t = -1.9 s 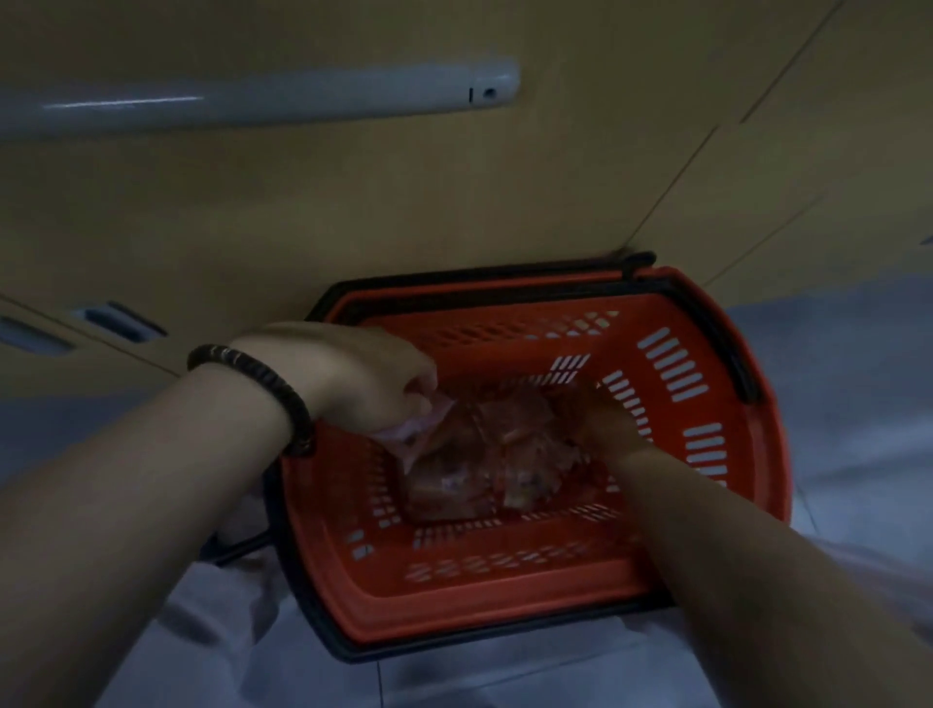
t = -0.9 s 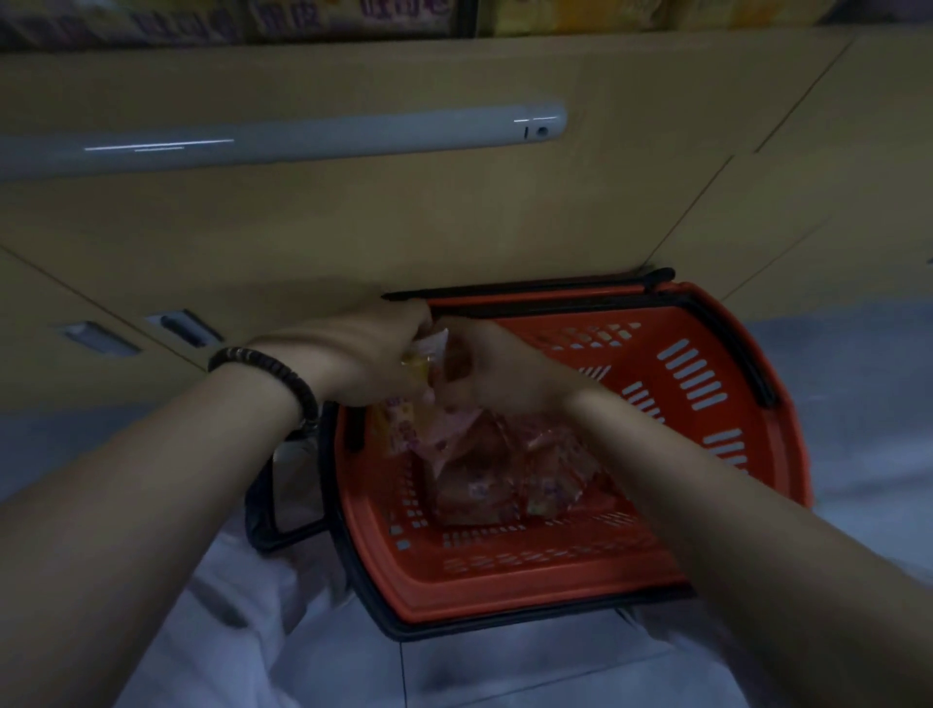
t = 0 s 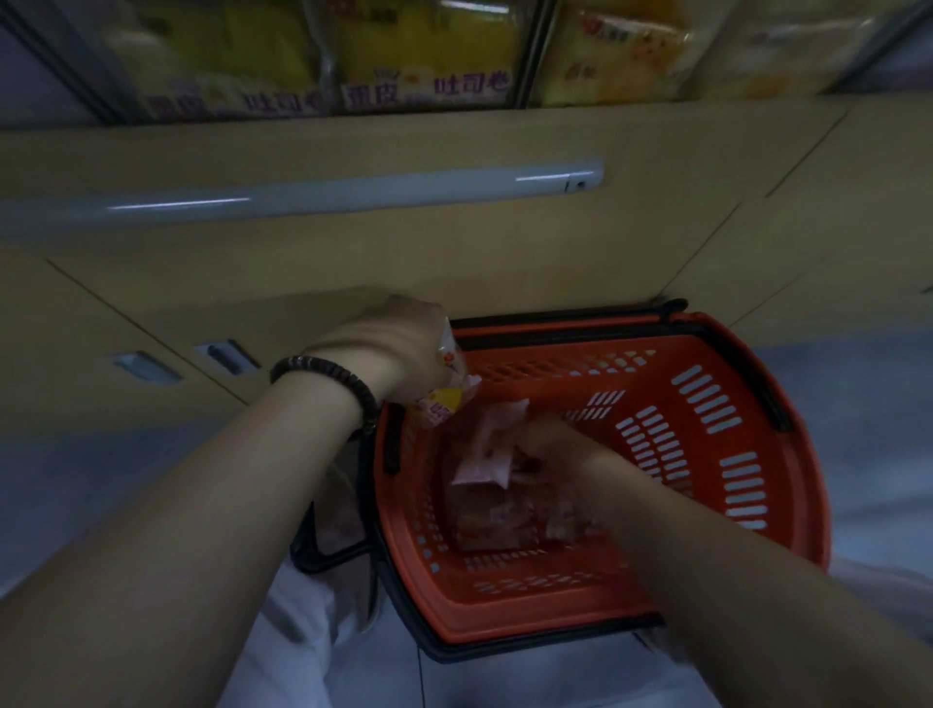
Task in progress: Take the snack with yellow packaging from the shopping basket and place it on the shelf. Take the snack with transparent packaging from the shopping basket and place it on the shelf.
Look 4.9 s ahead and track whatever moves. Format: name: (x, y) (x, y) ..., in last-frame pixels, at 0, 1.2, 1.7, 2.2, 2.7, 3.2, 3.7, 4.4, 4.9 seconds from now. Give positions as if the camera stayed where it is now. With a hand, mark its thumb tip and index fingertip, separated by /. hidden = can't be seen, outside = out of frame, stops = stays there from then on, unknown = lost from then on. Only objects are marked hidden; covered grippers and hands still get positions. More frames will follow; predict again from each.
yellow toast roll packet: (443, 382) (636, 273) hidden hidden hidden hidden hidden hidden hidden
yellow toast roll packet: (491, 444) (649, 352) (729, 9) hidden hidden outside outside stops
left hand: (476, 378)/(453, 372) (632, 330)/(579, 279) unknown
right hand: (495, 459)/(493, 449) (639, 390)/(654, 306) unknown

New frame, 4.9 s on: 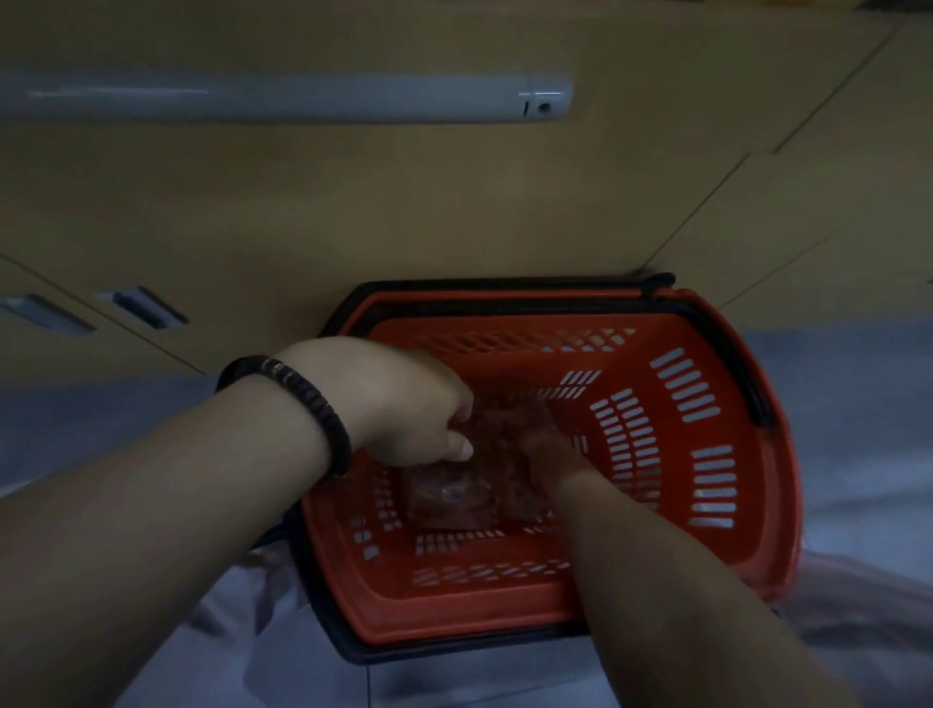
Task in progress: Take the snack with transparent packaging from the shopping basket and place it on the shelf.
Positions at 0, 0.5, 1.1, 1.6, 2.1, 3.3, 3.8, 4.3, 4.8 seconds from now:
clear snack packet with purple print: hidden hidden (560, 445) (546, 379) (527, 294) hidden hidden hidden hidden
clear snack packet with purple print: hidden (523, 430) (553, 355) (669, 295) (760, 295) hidden hidden hidden hidden
left hand: (477, 444)/(470, 410) (474, 455)/(466, 420) (453, 418)/(435, 416) (508, 330)/(504, 324) (549, 329)/(542, 276) unknown
right hand: (494, 427)/(491, 428) (525, 451)/(521, 437) (571, 384)/(565, 372) (694, 349)/(693, 306) (733, 370)/(729, 291) unknown

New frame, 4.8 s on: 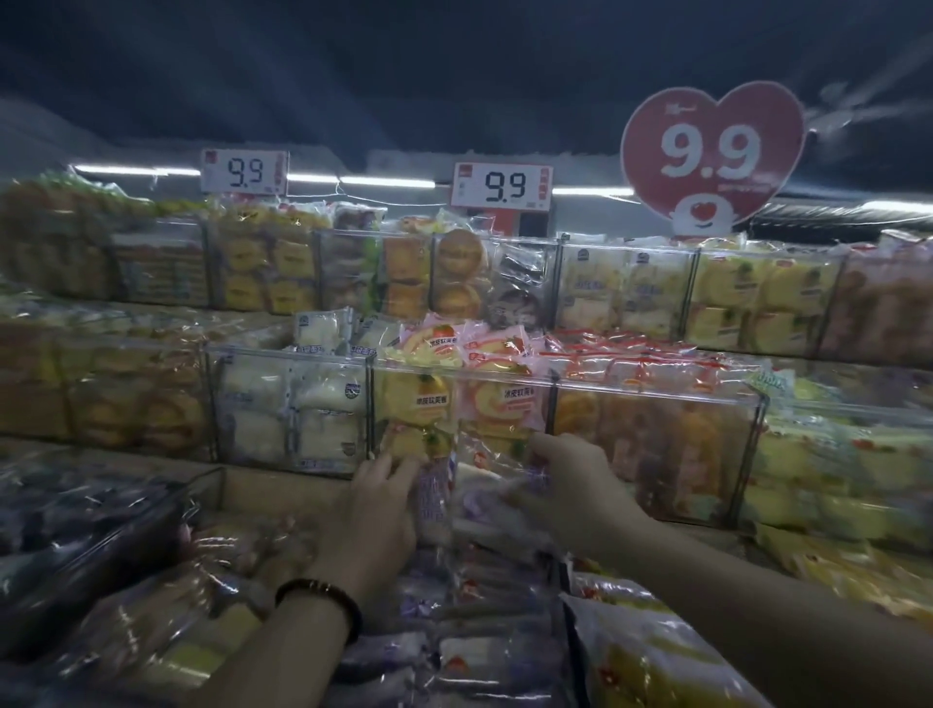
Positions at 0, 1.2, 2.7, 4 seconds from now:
clear snack packet with purple print: (496, 508) (523, 525) hidden hidden
left hand: (399, 506)/(426, 457) (460, 497)/(471, 455) outside outside
right hand: (501, 492)/(523, 476) (576, 521)/(582, 487) outside outside

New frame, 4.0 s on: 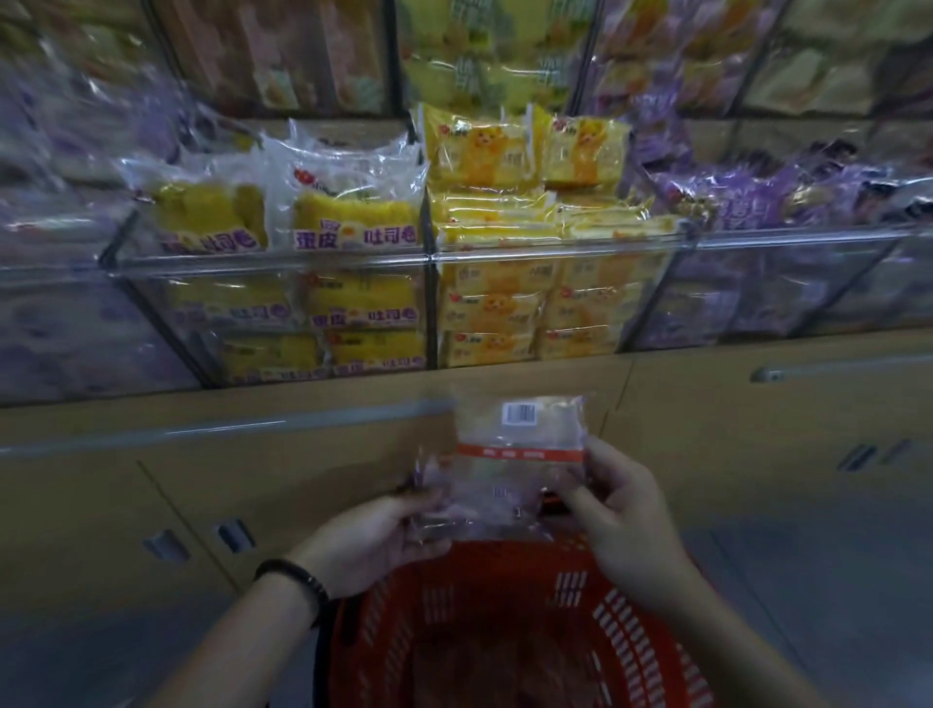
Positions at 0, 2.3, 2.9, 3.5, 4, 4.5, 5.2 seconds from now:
clear snack packet with purple print: (469, 504) outside outside outside outside outside outside
clear snack packet with purple print: (520, 445) outside outside outside (14, 105) outside outside
left hand: (444, 494)/(457, 495) outside outside outside outside outside (99, 252)/(75, 229)
right hand: (555, 470)/(541, 450) outside outside outside (62, 152)/outside (25, 124)/outside (136, 206)/(104, 197)

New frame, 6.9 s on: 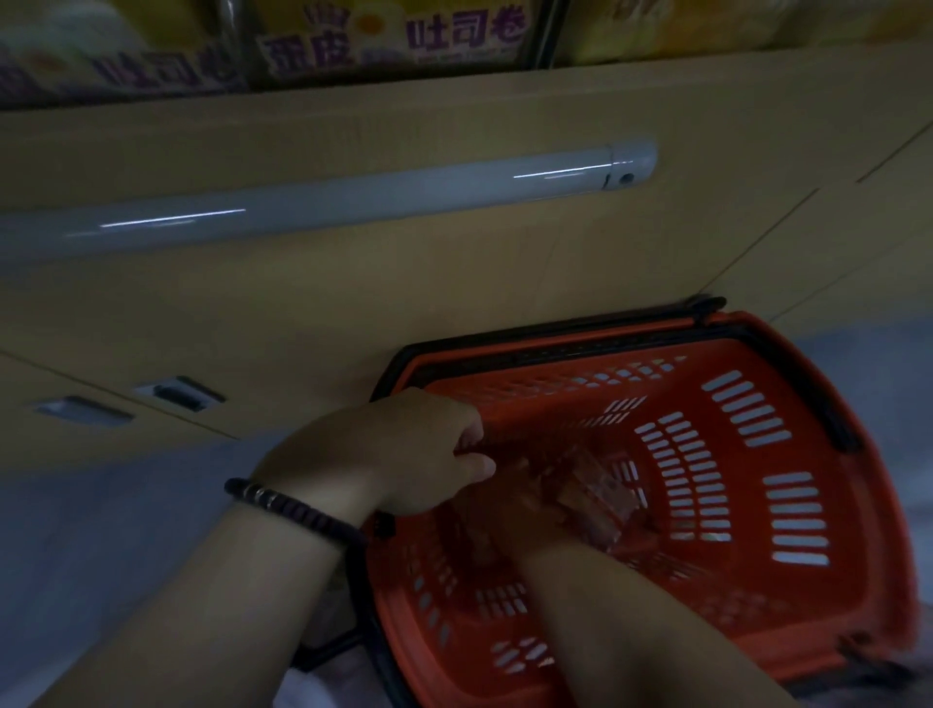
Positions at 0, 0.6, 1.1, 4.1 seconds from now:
clear snack packet with purple print: hidden (637, 505) (817, 426) hidden
left hand: (499, 457)/(488, 432) (535, 435)/(514, 412) (711, 391)/(661, 342) unknown
right hand: (470, 493)/(487, 450) (655, 541)/(647, 441) outside unknown

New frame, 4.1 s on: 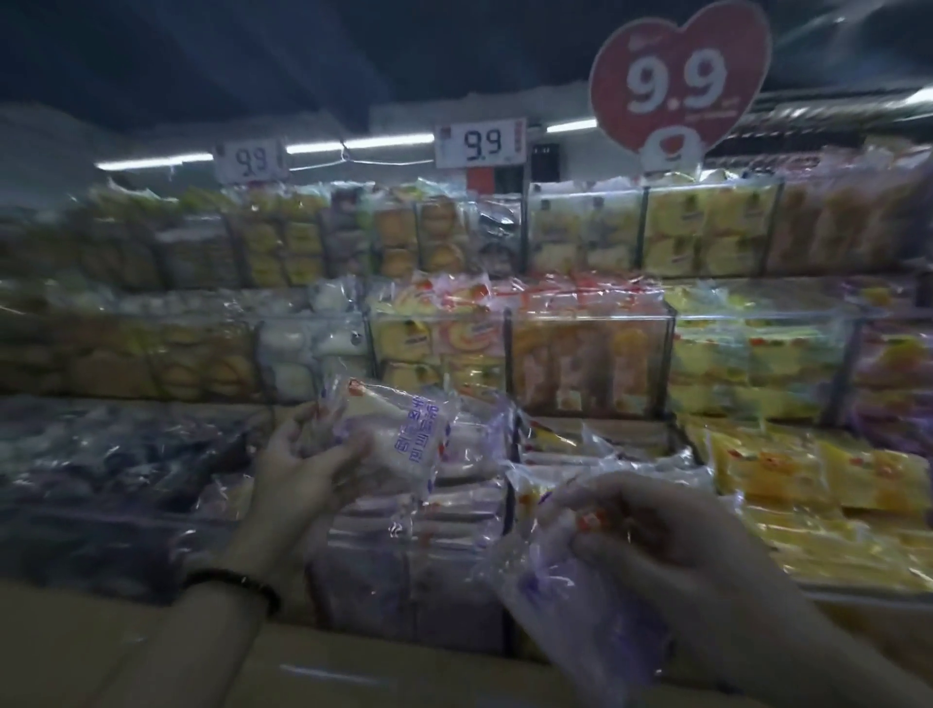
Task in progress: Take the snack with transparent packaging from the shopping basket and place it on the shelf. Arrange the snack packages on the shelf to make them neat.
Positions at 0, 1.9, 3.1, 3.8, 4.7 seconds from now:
clear snack packet with purple print: (583, 606) (471, 445) stops
clear snack packet with purple print: hidden hidden outside outside (550, 601)
left hand: (371, 440)/(344, 410) outside outside outside (500, 585)/(480, 562)
right hand: (569, 530)/(552, 494) outside outside outside (588, 595)/(602, 591)

